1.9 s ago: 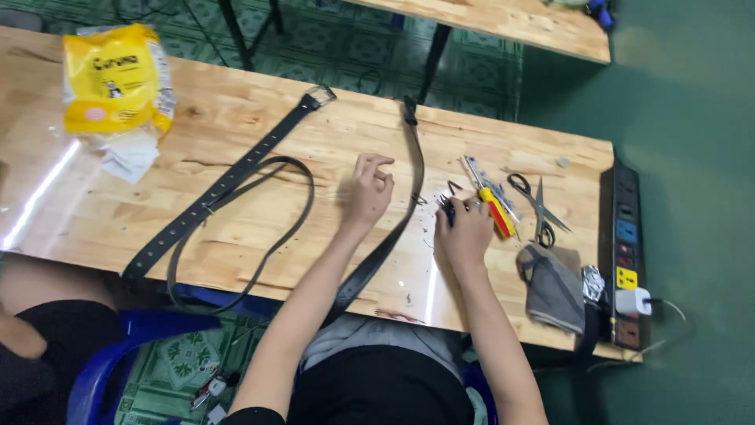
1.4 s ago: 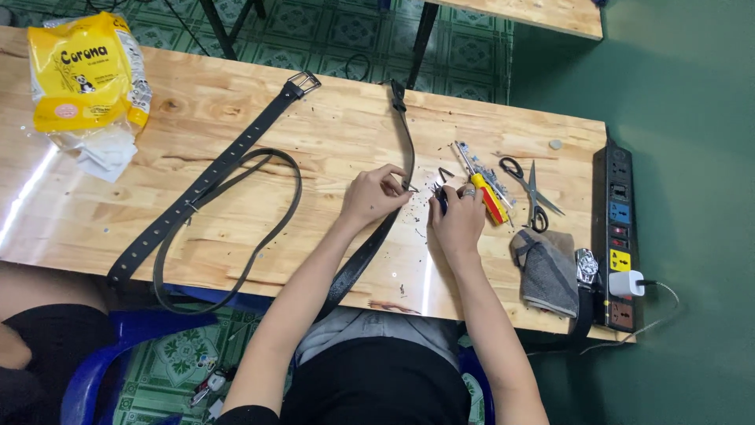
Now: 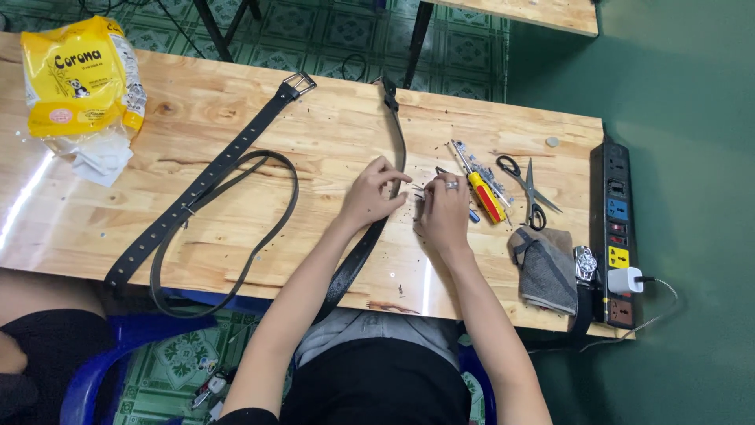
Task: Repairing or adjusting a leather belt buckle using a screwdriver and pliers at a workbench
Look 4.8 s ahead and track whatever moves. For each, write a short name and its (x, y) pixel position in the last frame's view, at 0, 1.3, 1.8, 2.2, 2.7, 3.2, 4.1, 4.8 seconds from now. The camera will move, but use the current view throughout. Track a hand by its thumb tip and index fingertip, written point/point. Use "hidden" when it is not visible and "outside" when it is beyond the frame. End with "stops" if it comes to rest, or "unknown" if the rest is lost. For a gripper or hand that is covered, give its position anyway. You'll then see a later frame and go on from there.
left hand: (403, 193)/(408, 182) (415, 184)/(416, 182) stops

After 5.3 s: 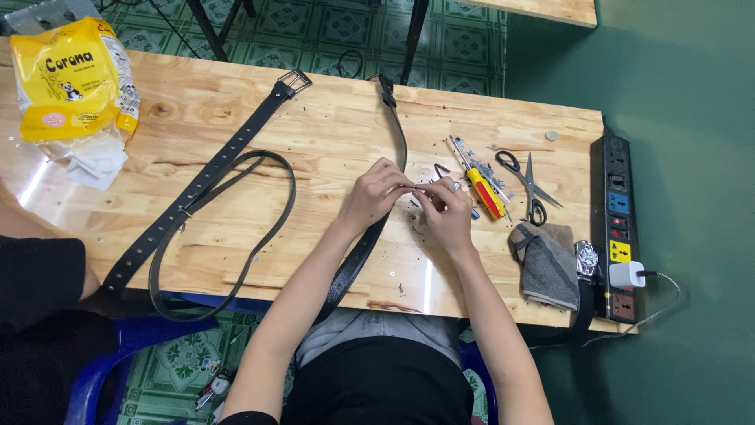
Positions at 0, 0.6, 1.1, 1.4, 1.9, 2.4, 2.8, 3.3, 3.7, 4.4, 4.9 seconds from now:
left hand: (412, 186)/(411, 187) (411, 179)/(412, 180) (417, 185)/(417, 185) (414, 182)/(417, 182) (406, 174)/(411, 170) (419, 192)/(419, 181) (416, 181)/(416, 176) (411, 176)/(415, 168) (413, 182)/(417, 174) (409, 176)/(411, 166) (412, 180)/(411, 173)
right hand: (416, 190)/(416, 188) (417, 191)/(417, 188) (417, 190)/(418, 187) (413, 191)/(416, 185) (423, 187)/(424, 183) (431, 182)/(427, 181) (415, 190)/(413, 187) stops

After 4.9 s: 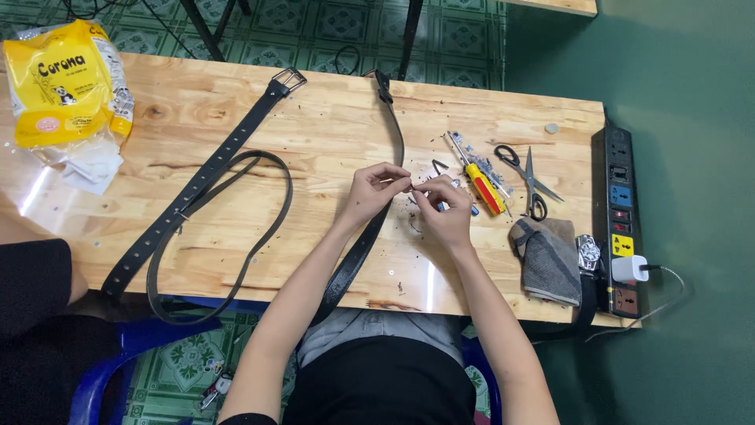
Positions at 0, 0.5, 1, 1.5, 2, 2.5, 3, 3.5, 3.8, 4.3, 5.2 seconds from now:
left hand: (409, 179)/(408, 171) (410, 182)/(411, 173) (417, 192)/(418, 183) (418, 189)/(419, 180) (416, 189)/(420, 185) (415, 190)/(421, 191) (419, 194)/(420, 191) (420, 193)/(422, 187) (420, 189)/(421, 185) (415, 188)/(419, 188) (419, 193)/(421, 188)

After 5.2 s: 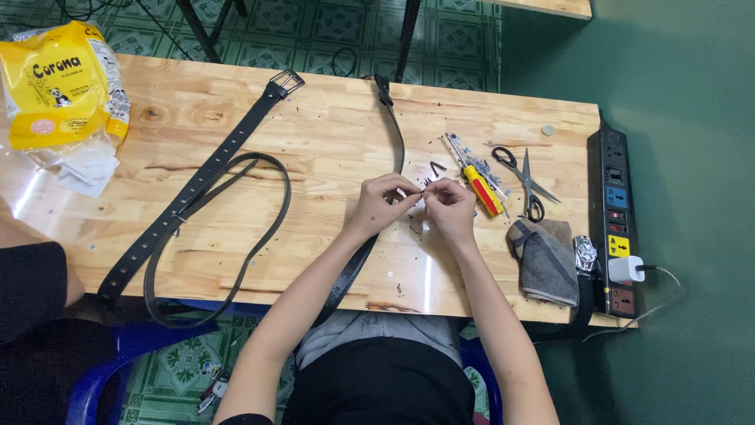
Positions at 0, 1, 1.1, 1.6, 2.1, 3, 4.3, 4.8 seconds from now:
left hand: (419, 194)/(420, 188) (414, 200)/(416, 193) (415, 201)/(415, 196) (412, 200)/(414, 196) (414, 200)/(416, 199) stops

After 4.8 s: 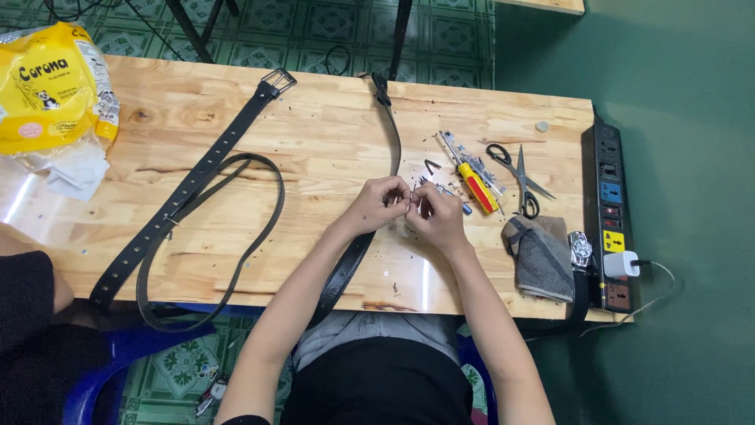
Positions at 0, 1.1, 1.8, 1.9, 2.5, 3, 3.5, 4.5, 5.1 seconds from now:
left hand: (410, 204)/(407, 203) (411, 206)/(408, 205) (407, 202)/(407, 200) (408, 202)/(405, 201) (408, 208)/(407, 204) (411, 191)/(409, 183) (411, 205)/(411, 173) (408, 199)/(397, 166) (401, 186)/(379, 162)

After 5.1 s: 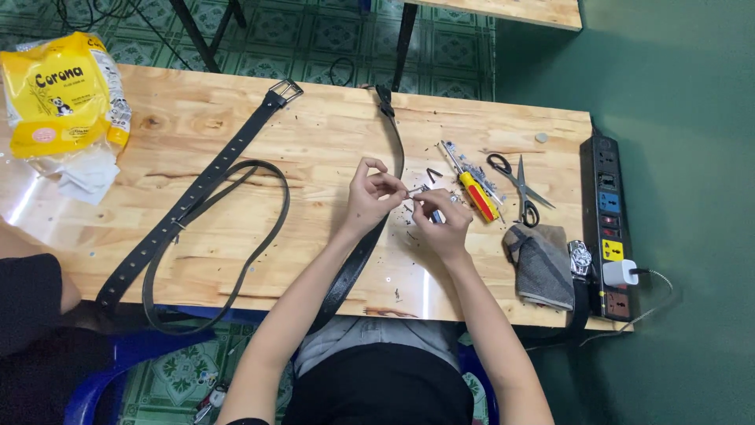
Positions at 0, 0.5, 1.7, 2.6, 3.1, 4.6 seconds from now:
left hand: (404, 193)/(383, 170) (412, 202)/(396, 185) (402, 190)/(383, 173) (414, 202)/(399, 189) (413, 201)/(399, 189) (415, 210)/(405, 194)

